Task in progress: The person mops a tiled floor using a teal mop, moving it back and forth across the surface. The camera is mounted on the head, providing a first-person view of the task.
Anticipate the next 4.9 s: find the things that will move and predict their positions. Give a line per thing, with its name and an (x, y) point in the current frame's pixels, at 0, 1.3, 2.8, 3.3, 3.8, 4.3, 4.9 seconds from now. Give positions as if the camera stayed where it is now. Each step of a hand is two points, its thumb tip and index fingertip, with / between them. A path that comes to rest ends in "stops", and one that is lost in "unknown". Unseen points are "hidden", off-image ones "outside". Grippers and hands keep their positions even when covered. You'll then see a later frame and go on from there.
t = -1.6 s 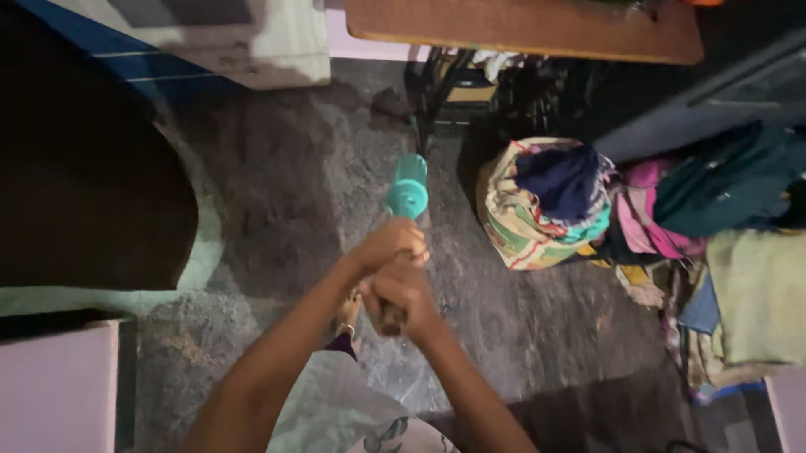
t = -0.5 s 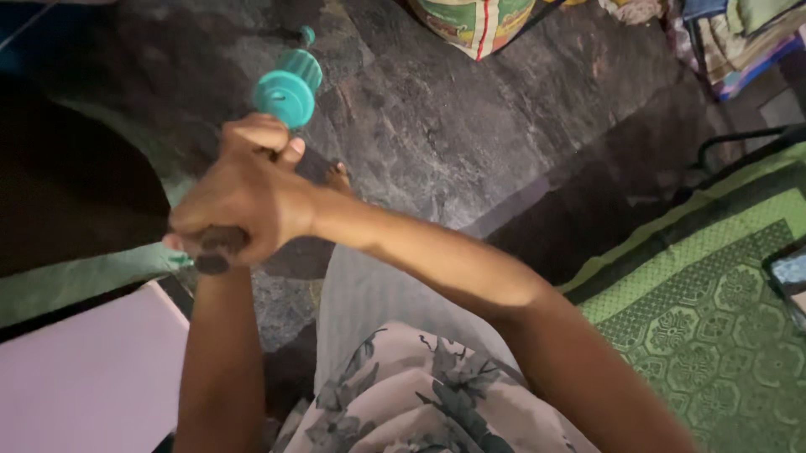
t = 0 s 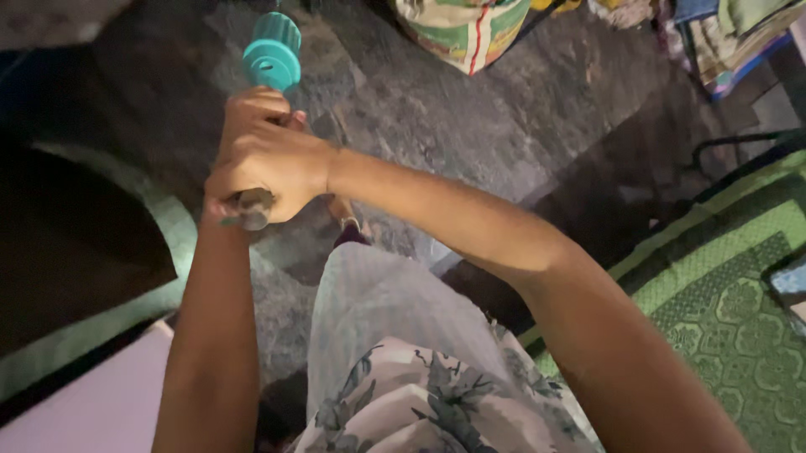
teal mop: (272, 58) (376, 308) (318, 22) (387, 266) (418, 392) (362, 199) (181, 72)
left hand: (302, 113)/(283, 110) (432, 360)/(394, 369) (360, 114)/(339, 120) (447, 321)/(424, 323) (509, 408)/(489, 389) (493, 203)/(471, 210) (307, 102)/(300, 100)
right hand: (230, 211)/(229, 203) outside (286, 184)/(303, 179) outside/(434, 448) outside (547, 321)/(546, 288) (274, 128)/(301, 132)

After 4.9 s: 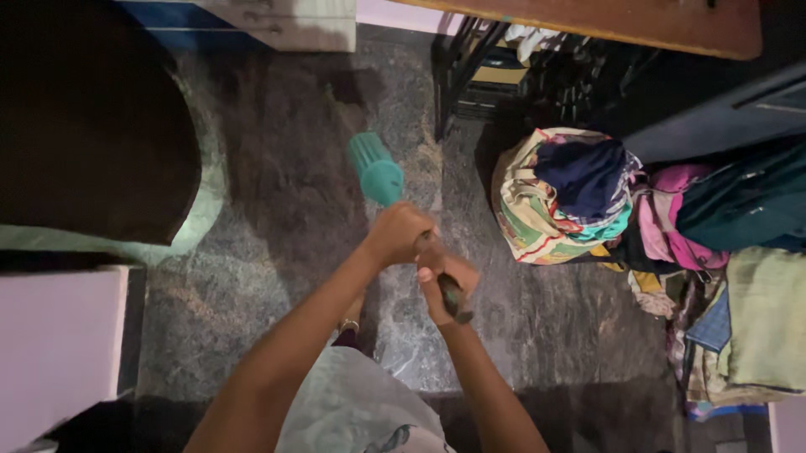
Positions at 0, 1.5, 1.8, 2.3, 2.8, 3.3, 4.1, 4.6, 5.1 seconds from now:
teal mop: (378, 175) (385, 315) (309, 202) (227, 168) (382, 266) (409, 298) (197, 108) (68, 39) (285, 108)
left hand: (432, 242)/(428, 237) (472, 344)/(463, 342) (398, 246)/(393, 237) (316, 206)/(313, 200) (491, 265)/(476, 272) (487, 287)/(477, 301) (320, 132)/(314, 131) (188, 68)/(184, 66) (376, 127)/(369, 136)
right hand: (420, 266)/(429, 275) (487, 420)/(490, 413) (397, 274)/(391, 263) (277, 241)/(282, 233) (524, 353)/(536, 343) (526, 392)/(537, 379) (291, 137)/(307, 145) (138, 73)/(158, 69) (377, 170)/(396, 159)

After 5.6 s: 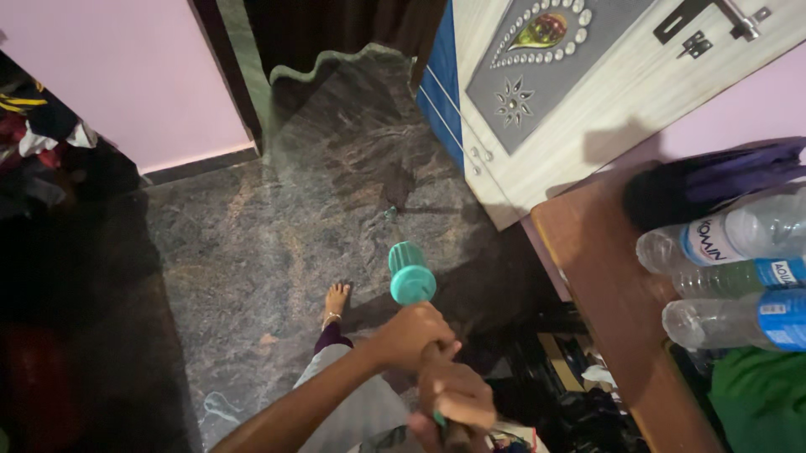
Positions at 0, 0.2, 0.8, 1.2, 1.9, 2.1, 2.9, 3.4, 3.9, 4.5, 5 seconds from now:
teal mop: (411, 277) (405, 263) (408, 99) (402, 78) (428, 214) (429, 223) (402, 72) (375, 25) (429, 131) (484, 190) (433, 136)
left hand: (456, 352)/(438, 353) (446, 334)/(426, 338) (448, 167)/(438, 170) (435, 147)/(427, 148) (480, 281)/(466, 287) (482, 288)/(465, 293) (435, 145)/(438, 138) (398, 86)/(399, 85) (490, 190)/(471, 194) (565, 249)/(553, 241) (514, 188)/(503, 183)
right hand: (412, 415)/(438, 417) (397, 387)/(426, 390) (418, 152)/(432, 157) (406, 118)/(420, 131) (452, 323)/(489, 325) (461, 319)/(489, 333) (423, 104)/(431, 112) (369, 59)/(385, 70) (474, 190)/(494, 196) (585, 234)/(581, 251) (525, 165)/(526, 179)

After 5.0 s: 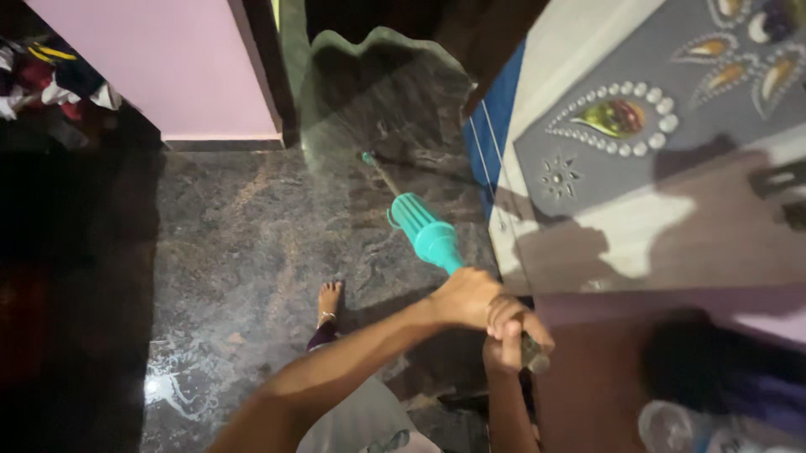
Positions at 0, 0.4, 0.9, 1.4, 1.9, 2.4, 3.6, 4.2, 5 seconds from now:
teal mop: (428, 235) (374, 108) (368, 142) (405, 313) (400, 321) (376, 190) (470, 337) (416, 299) (388, 249)
left hand: (504, 323)/(496, 309) (428, 177)/(425, 168) (414, 225)/(416, 217) (490, 421)/(484, 398) (483, 418)/(474, 403) (461, 259)/(450, 256) (596, 429)/(585, 420) (533, 365)/(519, 347) (481, 303)/(470, 292)
right hand: (516, 321)/(513, 337) (414, 160)/(412, 165) (406, 200)/(405, 211) (509, 438)/(499, 446) (498, 438)/(489, 452) (474, 251)/(472, 266) (666, 452)/outside (569, 369)/(561, 388) (490, 302)/(486, 326)

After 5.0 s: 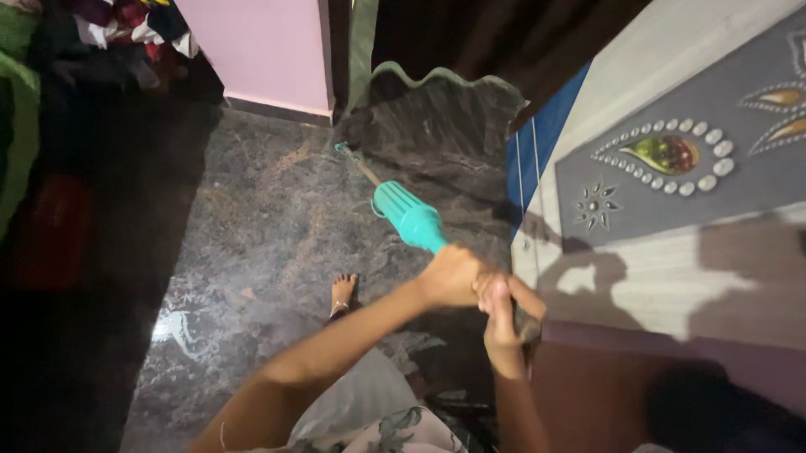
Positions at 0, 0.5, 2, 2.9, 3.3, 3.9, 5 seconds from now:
teal mop: (413, 220) (472, 332) (403, 222) (410, 166) (383, 15) (399, 70) (419, 130)
left hand: (490, 296)/(482, 283) (574, 431)/(563, 408) (454, 306)/(458, 288) (447, 246)/(452, 235) (406, 81)/(409, 79) (414, 152)/(412, 145) (421, 204)/(404, 198)
right hand: (502, 282)/(492, 307) outside (428, 301)/(428, 304) (430, 230)/(430, 239) (371, 60)/(384, 67) (384, 135)/(389, 138) (369, 200)/(382, 206)

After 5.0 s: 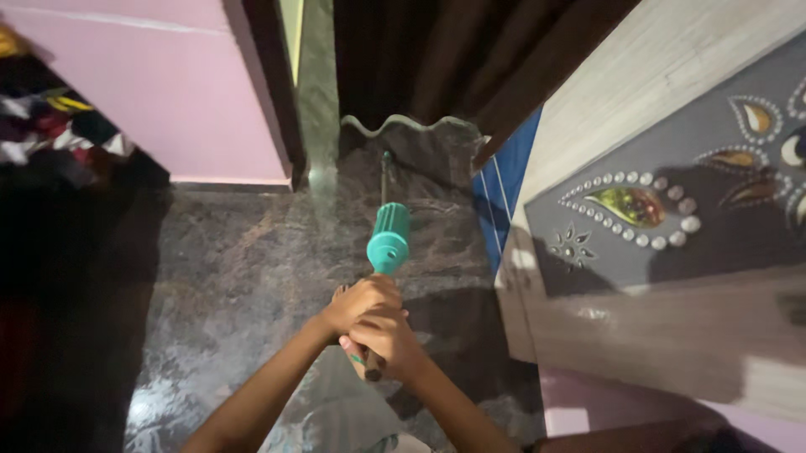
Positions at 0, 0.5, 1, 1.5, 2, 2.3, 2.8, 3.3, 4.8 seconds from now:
teal mop: (388, 244) (396, 105) (394, 141) (396, 275) (419, 237) (440, 149) (465, 108) (441, 256) (432, 228)
left hand: (402, 322)/(383, 314) (394, 177)/(405, 164) (400, 209)/(407, 202) (399, 373)/(391, 358) (419, 320)/(415, 313) (438, 222)/(432, 221) (466, 176)/(462, 169) (444, 351)/(432, 340) (427, 313)/(413, 306)
right hand: (344, 343)/(360, 348) (365, 170)/(369, 170) (363, 217)/(366, 216) (324, 399)/(338, 400) (361, 337)/(389, 346) (391, 209)/(398, 208) (428, 149)/(429, 140) (401, 339)/(408, 351) (374, 279)/(378, 296)

